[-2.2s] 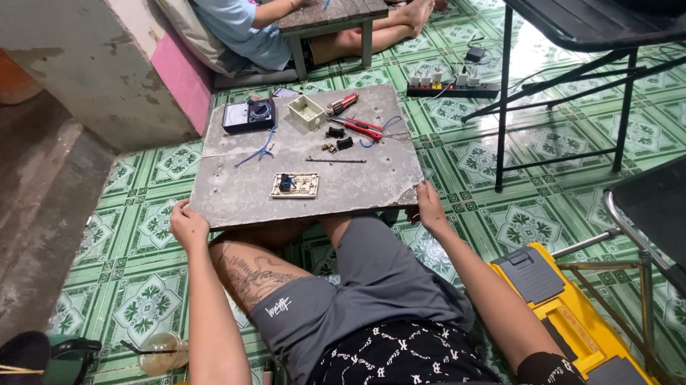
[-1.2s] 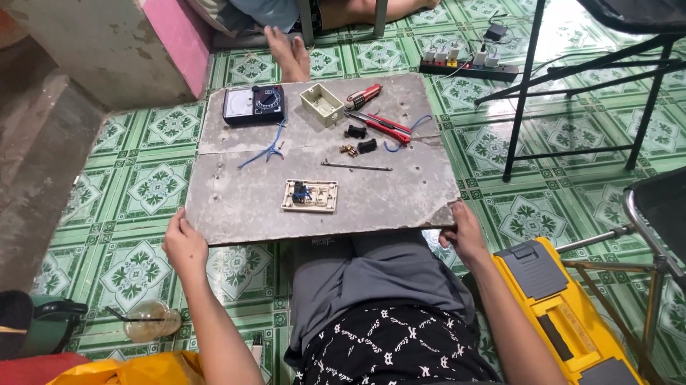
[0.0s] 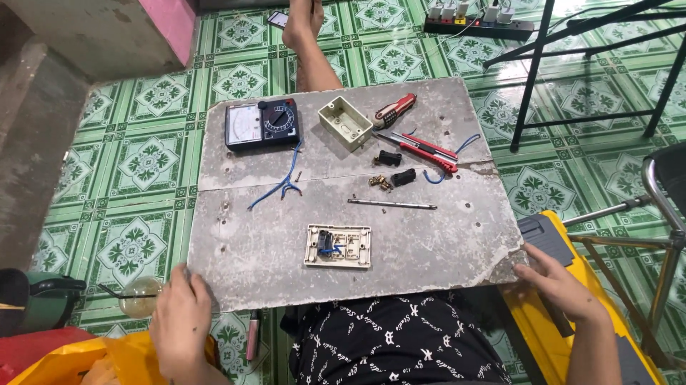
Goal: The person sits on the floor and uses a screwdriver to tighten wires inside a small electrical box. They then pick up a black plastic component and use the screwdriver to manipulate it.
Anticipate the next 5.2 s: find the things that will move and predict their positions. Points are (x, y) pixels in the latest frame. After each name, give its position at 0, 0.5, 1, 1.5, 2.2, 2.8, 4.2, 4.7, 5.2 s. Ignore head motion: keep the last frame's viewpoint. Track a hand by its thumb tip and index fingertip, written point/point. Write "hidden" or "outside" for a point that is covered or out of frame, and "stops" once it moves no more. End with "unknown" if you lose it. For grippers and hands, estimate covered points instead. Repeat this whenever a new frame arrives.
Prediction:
white socket faceplate: (338, 246) (338, 246) (358, 230) stops
short blue wire: (289, 187) (289, 187) (289, 187) (291, 185) (345, 182) (343, 174) (335, 167) (335, 161) (348, 173)
left hand: (192, 276)/(184, 268) (325, 273)/(324, 219) (343, 257)/(351, 210) (291, 193)/(290, 185) (338, 190)/(346, 182) (340, 184)/(343, 154) (329, 173)/(335, 157) (335, 172)/(342, 145) (346, 180)/(345, 135)
right hand: (516, 269)/(519, 242) (493, 217)/(490, 194) (392, 196)/(387, 184) (354, 180)/(353, 173) (345, 178)/(341, 194) (349, 179)/(340, 172) unknown

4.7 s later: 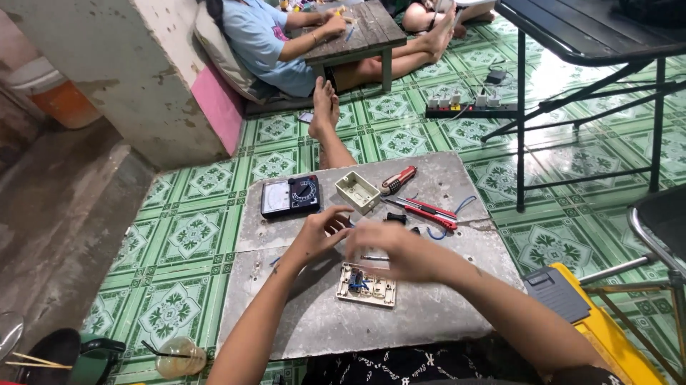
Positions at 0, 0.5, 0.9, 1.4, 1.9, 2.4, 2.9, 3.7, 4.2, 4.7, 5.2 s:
short blue wire: (349, 224) (360, 232) (362, 228) (363, 239) (359, 242) (356, 264) stops
left hand: (350, 233)/(355, 210) (359, 239)/(357, 203) (358, 237)/(356, 199) (357, 249)/(364, 216) (355, 248)/(361, 223) (348, 232)/(354, 224) (352, 260)/(355, 253) (356, 274)/(356, 264) stops
right hand: (359, 267)/(350, 262) (362, 237)/(363, 233) (366, 227)/(363, 221) (365, 239)/(362, 235) (362, 242)/(358, 238) (358, 267)/(354, 264) (357, 266)/(354, 263) (362, 262)/(363, 262) (387, 263)/(389, 262) (384, 253)/(389, 248) (397, 261)/(391, 257)

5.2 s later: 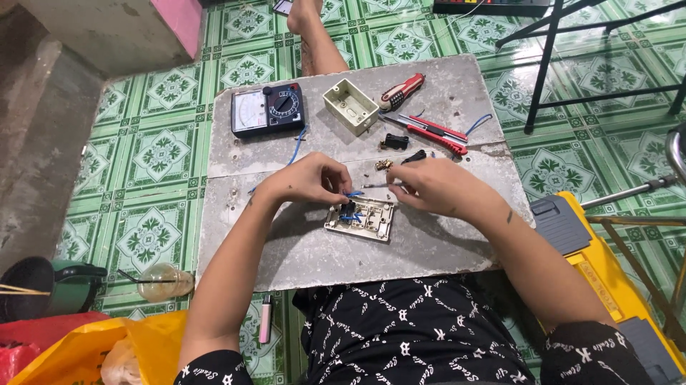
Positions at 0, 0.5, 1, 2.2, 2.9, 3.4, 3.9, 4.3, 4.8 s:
thin metal screwdriver shaft: (402, 185) (391, 201) stops
right hand: (397, 190)/(390, 184) (389, 209)/(385, 200) (386, 206)/(384, 199) (383, 204)/(380, 199) (380, 201)/(383, 198) (378, 201)/(383, 197) (378, 200)/(381, 198) (379, 204)/(384, 199) (381, 205)/(385, 195)

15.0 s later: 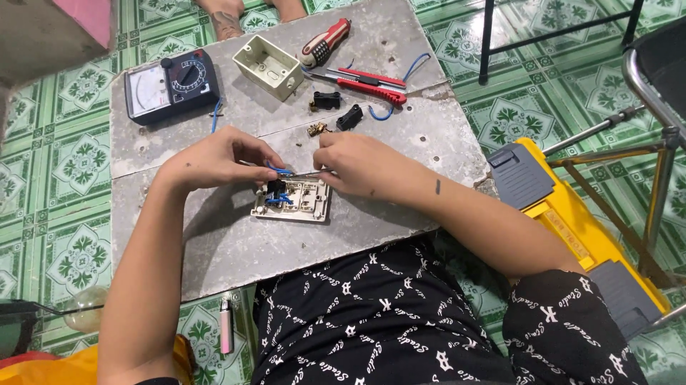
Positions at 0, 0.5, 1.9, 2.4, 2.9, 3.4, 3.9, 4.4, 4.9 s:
white socket faceplate: (292, 200) (294, 192) (287, 226) (289, 226) (288, 226) (285, 230) (282, 233) (285, 229) (284, 226)
short blue wire: (281, 170) (272, 169) (263, 203) stops
thin metal screwdriver shaft: (319, 174) (328, 159) (306, 197) stops
left hand: (276, 179)/(282, 170) (270, 213)/(278, 148) (274, 241)/(264, 217) (274, 241)/(264, 217) (273, 241)/(264, 218) (270, 241)/(266, 218) (265, 243)/(263, 217) (270, 239)/(266, 215) (272, 239)/(264, 214)
right hand: (324, 176)/(324, 171) (331, 163)/(331, 158) (307, 201)/(310, 193) (307, 200)/(307, 194) (306, 201)/(310, 198) (308, 197)/(307, 190) (309, 198)/(311, 196) (307, 198)/(309, 197) (307, 203)/(310, 200)

